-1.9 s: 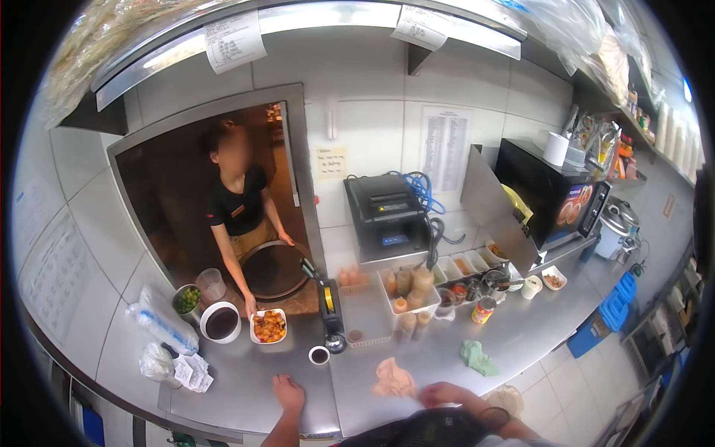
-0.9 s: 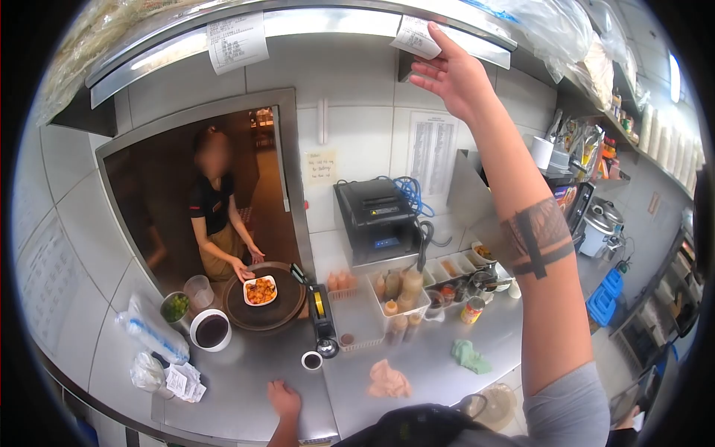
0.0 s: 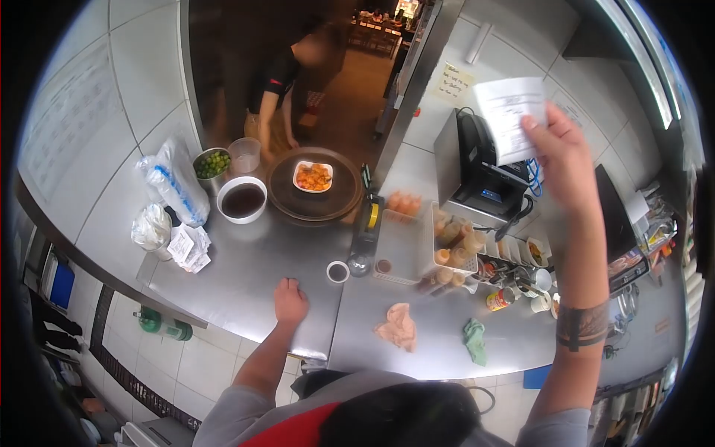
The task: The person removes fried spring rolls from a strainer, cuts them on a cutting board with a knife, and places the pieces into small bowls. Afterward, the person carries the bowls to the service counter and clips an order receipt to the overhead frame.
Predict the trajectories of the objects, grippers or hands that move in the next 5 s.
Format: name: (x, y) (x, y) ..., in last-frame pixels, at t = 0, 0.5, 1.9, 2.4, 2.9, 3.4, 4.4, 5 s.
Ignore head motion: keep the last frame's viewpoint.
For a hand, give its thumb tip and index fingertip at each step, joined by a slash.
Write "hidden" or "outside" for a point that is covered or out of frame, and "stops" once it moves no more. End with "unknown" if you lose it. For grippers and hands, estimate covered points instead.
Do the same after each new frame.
small white order receipt: (512, 118) (468, 134) (462, 388) (460, 414) (459, 428) (460, 444) outside outside
left hand: (299, 292)/(298, 284) (300, 292)/(299, 284) (365, 346)/(372, 338) (443, 419)/(462, 409) (449, 434)/(465, 430) outside outside outside
right hand: (525, 118)/(510, 103) (502, 141)/(481, 128) (470, 397)/(470, 389) (465, 424)/(467, 421) outside outside outside outside

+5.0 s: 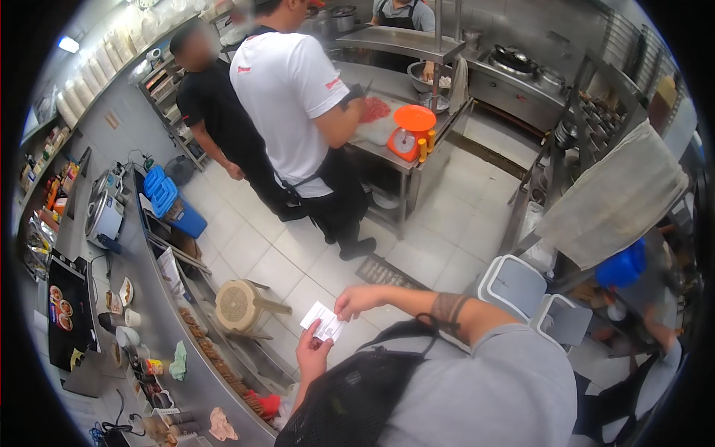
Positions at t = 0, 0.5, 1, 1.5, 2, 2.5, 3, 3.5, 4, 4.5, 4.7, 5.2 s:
small white order receipt: (323, 322) (410, 285) (395, 311) outside outside outside outside outside outside hidden hidden hidden
left hand: (331, 340)/(319, 322) (415, 304)/(405, 285) (406, 325)/(390, 308) outside outside outside outside outside outside unknown
right hand: (340, 319)/(339, 319) (426, 283)/(421, 286) (409, 301)/(406, 305) (354, 350)/(358, 351) (300, 402)/(304, 401) (229, 405)/(234, 405) (213, 416)/(217, 415) (214, 413)/(218, 413) (214, 413)/(219, 413) (197, 421)/(202, 422) (174, 429)/(180, 429) (221, 413)/(221, 406)

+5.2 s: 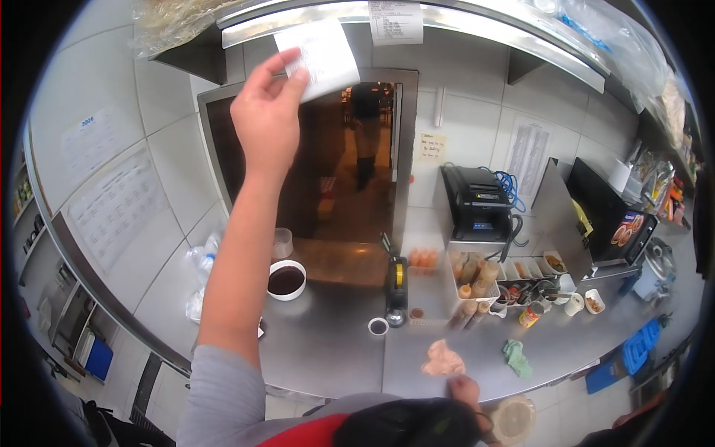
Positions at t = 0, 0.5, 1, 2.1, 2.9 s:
small white order receipt: (318, 59) (321, 40) (339, 27) (338, 32) (448, 41)
left hand: (304, 74)/(299, 57) (310, 54)/(305, 39) (331, 38)/(328, 22) (329, 44)/(325, 27) (444, 52)/(437, 32)

